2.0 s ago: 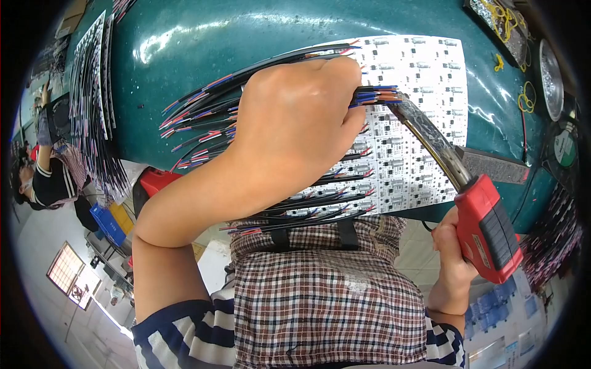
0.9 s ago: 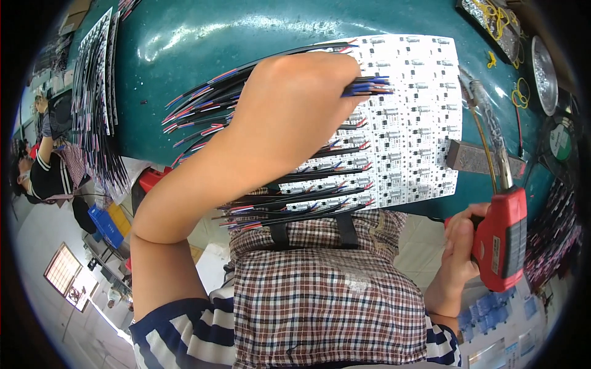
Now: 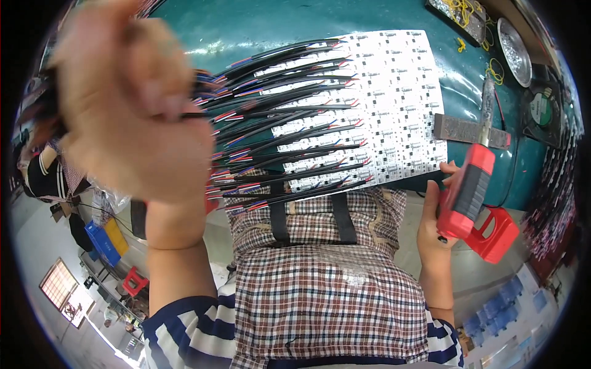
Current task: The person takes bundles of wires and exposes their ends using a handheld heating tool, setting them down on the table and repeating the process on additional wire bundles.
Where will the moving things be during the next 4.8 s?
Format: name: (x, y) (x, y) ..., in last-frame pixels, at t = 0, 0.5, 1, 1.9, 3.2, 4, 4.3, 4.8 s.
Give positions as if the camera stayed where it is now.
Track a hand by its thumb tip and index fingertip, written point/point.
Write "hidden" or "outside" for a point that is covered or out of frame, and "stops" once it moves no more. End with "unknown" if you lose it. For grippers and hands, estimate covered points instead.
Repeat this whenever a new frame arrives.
red soldering gun: (471, 180) (413, 154) (462, 187) (458, 203) (456, 208) (470, 213) (471, 222) (452, 220)
bundle of black wires with blue and orange ends: (111, 97) (240, 41) (286, 84) (323, 95) (338, 96) (331, 86) (332, 104) (335, 116)
left hand: (87, 25)/outside outside/(330, 32) (356, 92)/(353, 85) (336, 103)/(324, 88) (328, 105)/(327, 90) (337, 98)/(325, 80) (340, 100)/(336, 84) (342, 119)/(327, 111)
right hand: (434, 185)/(451, 176) (338, 181)/(370, 150) (369, 184)/(401, 172) (418, 217)/(427, 197) (420, 217)/(426, 202) (429, 216)/(434, 210) (431, 224)/(438, 214) (408, 231)/(418, 212)

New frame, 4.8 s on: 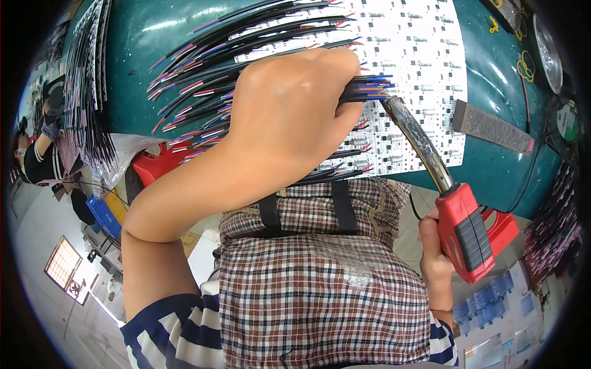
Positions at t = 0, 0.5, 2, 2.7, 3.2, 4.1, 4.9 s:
red soldering gun: (462, 221) (463, 218) (473, 233) (465, 235) (460, 231) stops
bundle of black wires with blue and orange ends: (349, 89) (358, 95) (353, 49) (342, 113) (345, 103) (355, 104) (352, 96)
left hand: (357, 94)/(340, 83) (352, 109)/(342, 88) (353, 60)/(343, 39) (353, 111)/(348, 97) (358, 111)/(347, 101) (355, 109)/(343, 102) (351, 104)/(342, 95)
right hand: (414, 225)/(428, 206) (415, 222)/(429, 204) (433, 225)/(439, 222) (417, 237)/(428, 221) (412, 234)/(426, 218) (410, 233)/(422, 217) (410, 231)/(420, 219)

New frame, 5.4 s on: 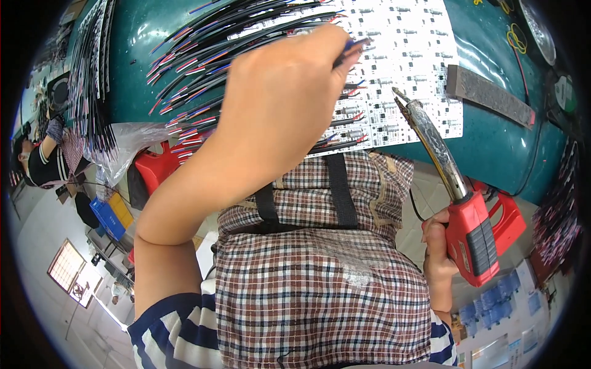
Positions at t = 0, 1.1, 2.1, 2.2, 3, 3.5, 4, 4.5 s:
red soldering gun: (471, 229) (460, 221) (469, 222) (469, 222) (455, 232) (451, 226) (454, 235) (452, 235)
bundle of black wires with blue and orange ends: (342, 55) (353, 102) (353, 88) (352, 87) (348, 117) (353, 121) (352, 116) (350, 113)
left hand: (343, 62)/(333, 55) (358, 101)/(344, 100) (362, 94)/(354, 79) (364, 92)/(356, 76) (364, 120)/(349, 113) (364, 120)/(352, 113) (364, 118)/(354, 108) (365, 119)/(355, 107)
right hand: (430, 222)/(438, 218) (412, 224)/(423, 208) (433, 217)/(437, 213) (433, 217)/(437, 214) (411, 232)/(424, 218) (409, 231)/(419, 218) (411, 236)/(420, 224) (410, 236)/(419, 226)

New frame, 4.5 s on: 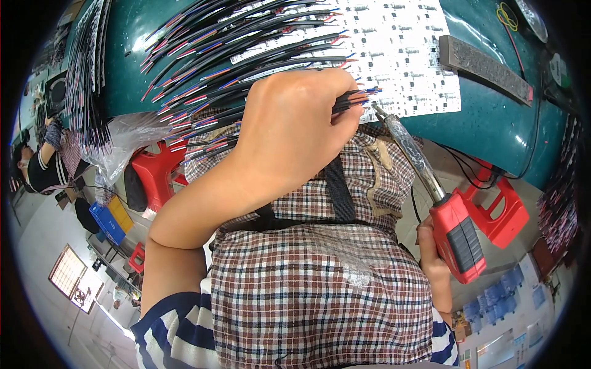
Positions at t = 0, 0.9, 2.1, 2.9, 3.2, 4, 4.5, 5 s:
red soldering gun: (454, 229) (494, 212) (517, 216) (544, 198) (552, 189) (527, 163) (524, 146) (539, 151)
bundle of black wires with blue and orange ends: (341, 102) (316, 38) hidden hidden hidden hidden hidden hidden
bundle of black wires with red and white ends: hidden hidden outside hidden hidden outside (365, 0) (368, 0)
left hand: (357, 108)/(346, 96) (302, 33)/(312, 9) outside unknown
right hand: (410, 232)/(419, 221) (458, 205)/(461, 204) (473, 211)/(490, 191) (500, 194)/(511, 180) (511, 181)/(511, 187) (481, 176)/(499, 147) (471, 166)/(482, 144) (488, 162)/(502, 141)

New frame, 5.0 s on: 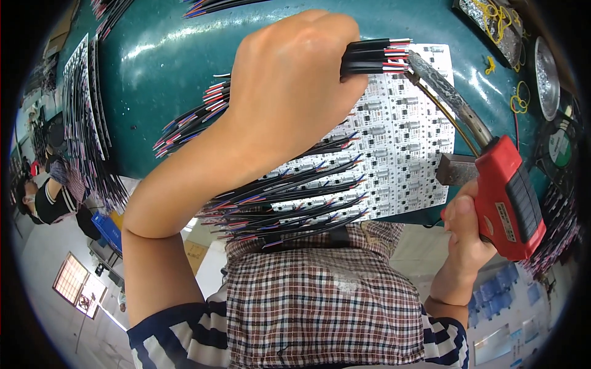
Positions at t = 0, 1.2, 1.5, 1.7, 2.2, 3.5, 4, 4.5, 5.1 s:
red soldering gun: (505, 187) (496, 198) (493, 196) (498, 200) (497, 197) (499, 207) (490, 201) (484, 195) (489, 200)
bundle of black wires with red and white ends: (354, 57) (340, 45) (345, 46) (345, 46) (338, 42) (344, 61) (347, 79) (350, 80) (350, 72)
left hand: (349, 66)/(336, 52) (357, 58)/(338, 45) (360, 59)/(341, 47) (361, 60)/(341, 45) (365, 51)/(335, 45) (355, 75)/(339, 59) (361, 85)/(343, 74) (359, 85)/(347, 72) (364, 84)/(346, 70)
right hand: (454, 197)/(471, 176) (447, 207)/(468, 180) (447, 204)/(466, 178) (450, 206)/(467, 184) (448, 204)/(462, 188) (454, 211)/(464, 199) (443, 209)/(456, 189) stops

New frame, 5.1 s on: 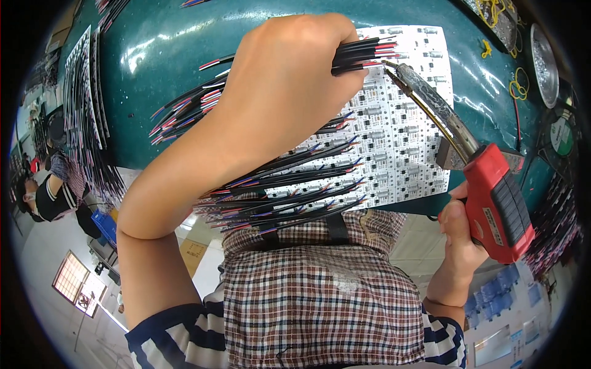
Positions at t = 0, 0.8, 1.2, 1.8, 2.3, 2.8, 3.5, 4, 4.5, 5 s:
red soldering gun: (494, 192) (496, 196) (488, 196) (501, 203) (498, 212) (486, 209) (483, 199) (486, 205) (489, 207) (482, 205)
bundle of black wires with red and white ends: (345, 56) (346, 55) (348, 53) (342, 38) (348, 74) (351, 89) (359, 90) (357, 82) (360, 82) (358, 74)
left hand: (360, 68)/(341, 53) (362, 68)/(344, 50) (362, 73)/(344, 55) (368, 42)/(343, 38) (369, 84)/(356, 71) (364, 92)/(352, 78) (355, 94)/(344, 89) (366, 93)/(345, 81) (366, 94)/(349, 77) (362, 92)/(354, 72)
right hand: (444, 202)/(462, 181) (448, 205)/(462, 185) (443, 207)/(462, 179) (458, 208)/(463, 199) (459, 213)/(462, 205) (442, 216)/(455, 199) (440, 211)/(460, 184) (440, 216)/(459, 190) stops

